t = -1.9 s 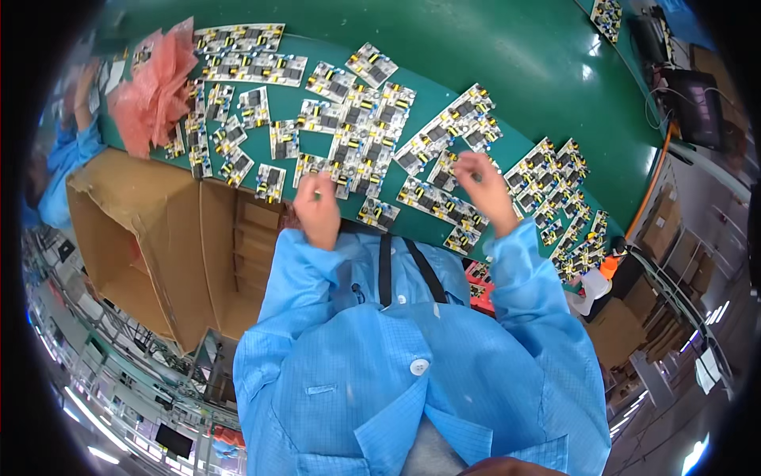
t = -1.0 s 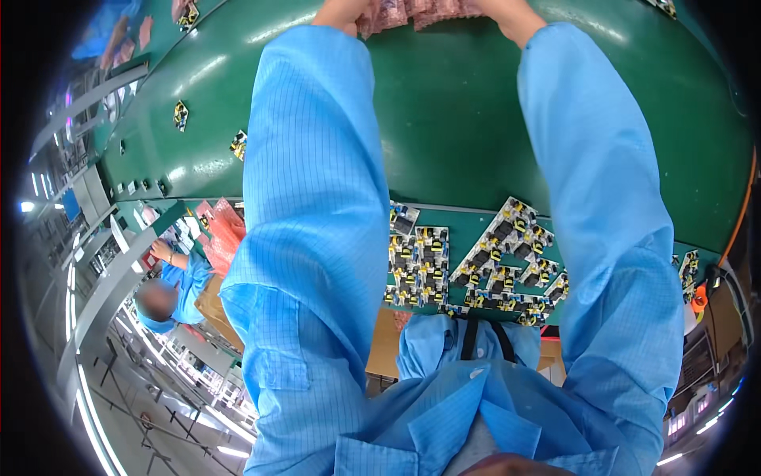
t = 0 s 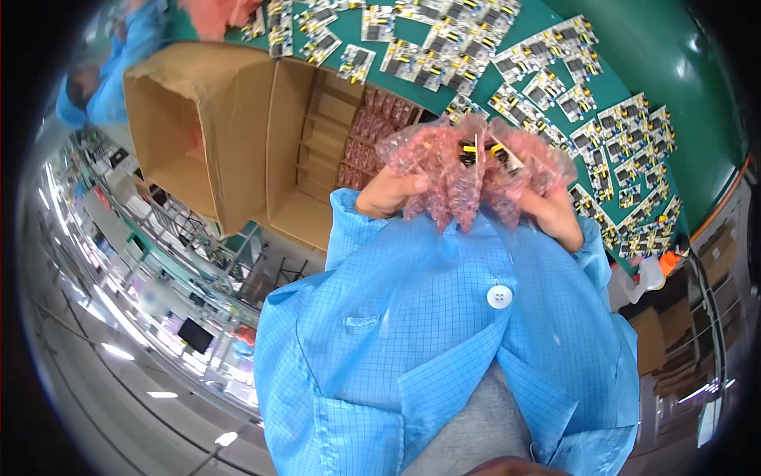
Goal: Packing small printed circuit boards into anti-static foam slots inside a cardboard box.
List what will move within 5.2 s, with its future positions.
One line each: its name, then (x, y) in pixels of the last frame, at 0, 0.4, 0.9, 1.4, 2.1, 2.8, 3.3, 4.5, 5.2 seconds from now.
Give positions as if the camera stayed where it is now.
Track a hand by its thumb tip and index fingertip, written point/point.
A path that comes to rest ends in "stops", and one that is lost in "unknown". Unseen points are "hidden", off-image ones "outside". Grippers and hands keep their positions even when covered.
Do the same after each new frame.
bunch of circuit boards in pink bubble bags: (476, 167) (349, 245) (294, 270) (312, 280) (307, 276) (349, 210) (370, 191) (349, 179) (355, 147)
left hand: (425, 182)/(451, 131) (361, 266)/(363, 203) (309, 280)/(303, 246) (325, 280)/(327, 250) (320, 271)/(318, 250) (349, 201)/(345, 195) (363, 189)/(358, 177) (347, 191)/(347, 189) (411, 94)/(407, 88)
right hand: (508, 194)/(509, 139) (396, 258)/(394, 191) (320, 270)/(311, 244) (337, 284)/(326, 257) (327, 271)/(317, 246) (360, 205)/(363, 201) (392, 202)/(392, 199) (568, 242)/(567, 242) (470, 130)/(483, 104)

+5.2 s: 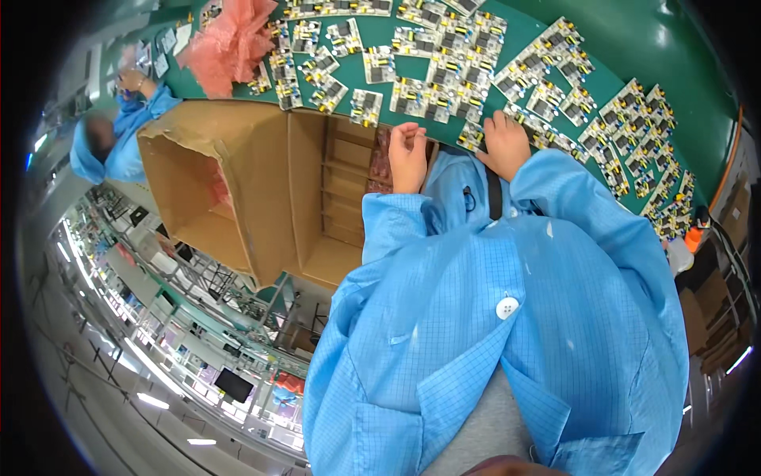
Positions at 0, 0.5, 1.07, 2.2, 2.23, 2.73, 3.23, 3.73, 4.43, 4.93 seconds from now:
small circuit board: hidden hidden hidden (498, 108) (501, 113) (506, 149) (543, 188) (529, 209) (535, 202) (537, 180)
pink bubble bag: hidden hidden hidden hidden hidden (476, 87) (516, 135) (519, 151) (514, 154) hidden
left hand: (423, 131)/(417, 126) outside outside (229, 14)/(223, 17) (230, 10)/(224, 14) (480, 103)/(482, 93) (509, 155)/(516, 153) (505, 170)/(518, 166) (518, 167)/(521, 159) (517, 168)/(520, 165)
right hand: (483, 155)/(490, 128) (489, 157)/(496, 137) (506, 42)/(484, 42) (517, 92)/(509, 98) (519, 97)/(511, 103) (518, 137)/(506, 141) (562, 188)/(548, 186) (539, 217)/(536, 205) (532, 219)/(540, 202) (536, 197)/(545, 182)

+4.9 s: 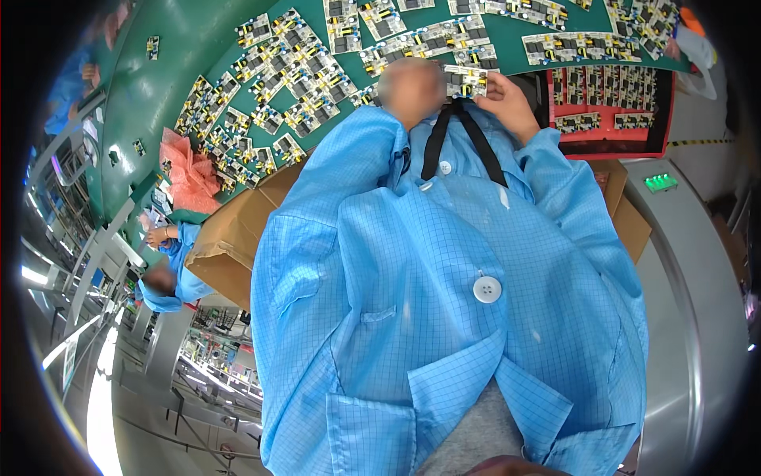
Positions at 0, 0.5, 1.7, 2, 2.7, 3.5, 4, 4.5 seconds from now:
small circuit board: (465, 82) (458, 83) (407, 95) (390, 100) (376, 107) (432, 78) (422, 82) (423, 77)
pink bubble bag: hidden hidden hidden (373, 109) (357, 117) (424, 81) (410, 87) (390, 101)
small circuit board: (379, 97) (379, 97) (379, 97) (379, 97) (379, 97) (379, 97) (390, 105) (369, 112)
left hand: (434, 90)/(434, 85) (433, 97)/(431, 90) (411, 104)/(407, 97) (406, 118)/(388, 102) (365, 121)/(357, 114) (382, 109)/(372, 86) (398, 120)/(374, 93) (354, 102)/(348, 105)
right hand: (475, 100)/(478, 77) (467, 100)/(473, 77) (424, 100)/(436, 85) (417, 108)/(423, 93) (398, 78)/(397, 72) (440, 73)/(433, 71) (425, 101)/(424, 97) (379, 141)/(374, 112)

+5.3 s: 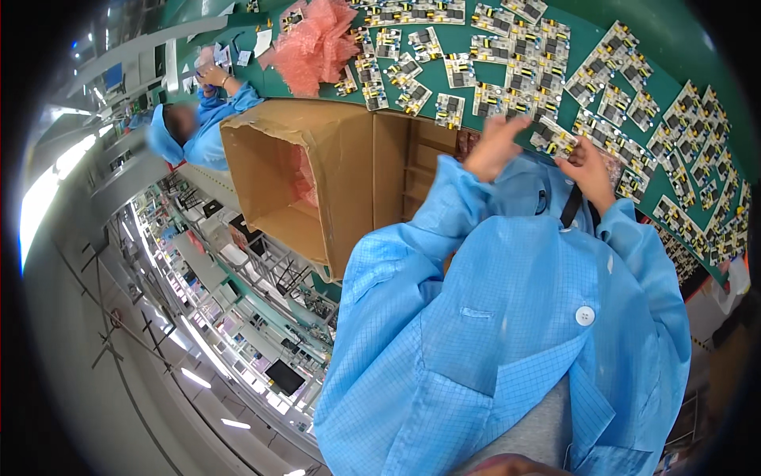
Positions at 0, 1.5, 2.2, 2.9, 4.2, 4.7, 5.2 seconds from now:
small circuit board: (553, 139) (584, 162) (583, 157) (586, 156) (589, 157) (578, 153) (582, 147)
pink bubble bag: hidden hidden (532, 139) (548, 140) (537, 130) (538, 133) (546, 135)
left hand: (515, 116)/(506, 120) (556, 147)/(550, 129) (533, 152)/(541, 132) (543, 140)/(540, 128) (558, 144)/(556, 140) stops
right hand: (556, 160)/(563, 143) (586, 177)/(596, 156) (585, 170)/(594, 155) (590, 172)/(597, 157) (589, 175)/(600, 156) (582, 173)/(591, 151) (585, 170)/(596, 147)

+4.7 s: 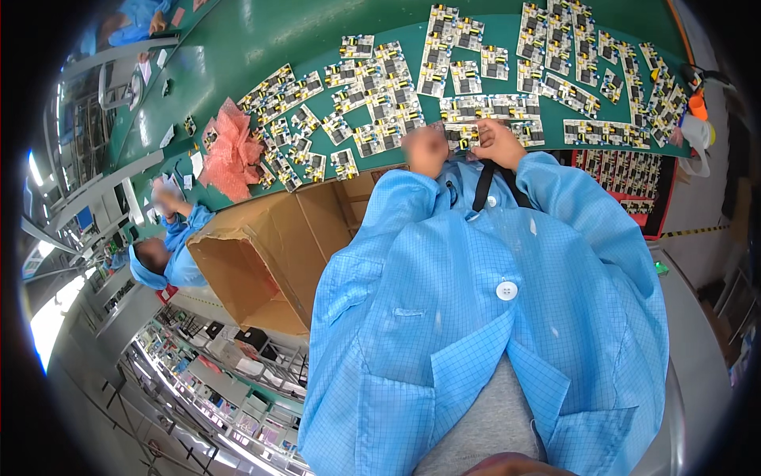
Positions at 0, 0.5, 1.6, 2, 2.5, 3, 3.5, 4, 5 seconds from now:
pink bubble bag: (476, 153) (476, 153) (476, 153) (476, 153) hidden hidden hidden hidden (490, 164)
small circuit board: (463, 137) (461, 131) (463, 130) (466, 130) (465, 130) (464, 131) (461, 134) (469, 140) (488, 144)
pink bubble bag: (422, 142) (429, 139) (435, 134) (438, 133) (436, 132) (445, 130) (448, 134) (462, 139) (488, 142)
left hand: (443, 144)/(440, 142) (438, 143)/(436, 142) (446, 146)/(443, 142) (445, 148)/(442, 143) (446, 147)/(444, 142) (453, 147)/(451, 141) (457, 146)/(454, 141) (446, 132)/(433, 117) (490, 169)/(494, 152)
right hand: (474, 151)/(474, 128) (474, 148)/(474, 122) (472, 141)/(472, 122) (471, 137)/(474, 124) (467, 148)/(467, 126) (468, 144)/(476, 121) (465, 146)/(473, 126) (482, 152)/(495, 140) (508, 175)/(520, 164)

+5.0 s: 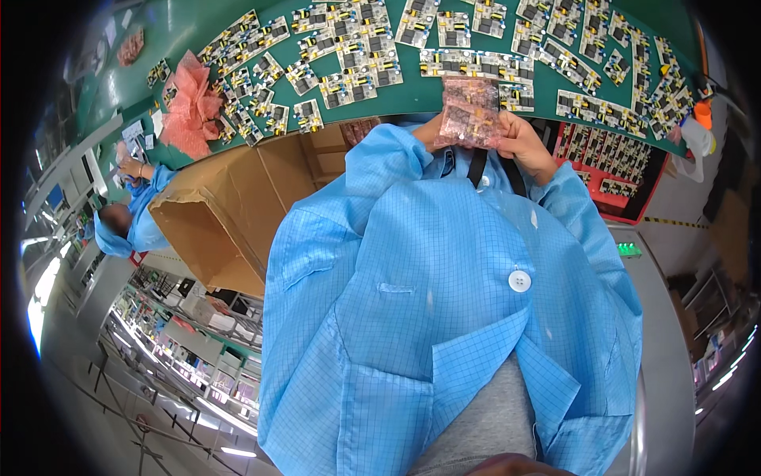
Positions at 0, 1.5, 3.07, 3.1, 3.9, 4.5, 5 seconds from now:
small circuit board: (471, 126) (485, 101) (413, 214) (414, 203) hidden hidden hidden
pink bubble bag: (471, 126) (489, 99) (415, 211) (417, 200) hidden hidden hidden
small circuit board: (471, 105) (483, 89) (407, 212) (408, 200) hidden hidden hidden
pink bubble bag: (471, 102) (483, 89) (407, 212) (408, 200) hidden hidden hidden
left hand: (471, 131)/(477, 113) (467, 99)/(460, 89) (413, 263)/(410, 259) (415, 264)/(412, 259) (414, 212)/(402, 202) (418, 203)/(405, 201) (416, 205)/(407, 202)
right hand: (490, 141)/(506, 131) (489, 97)/(488, 99) (404, 207)/(416, 187) (407, 201)/(417, 184) (400, 200)/(399, 199) (532, 156)/(531, 155) (516, 190)/(514, 189)

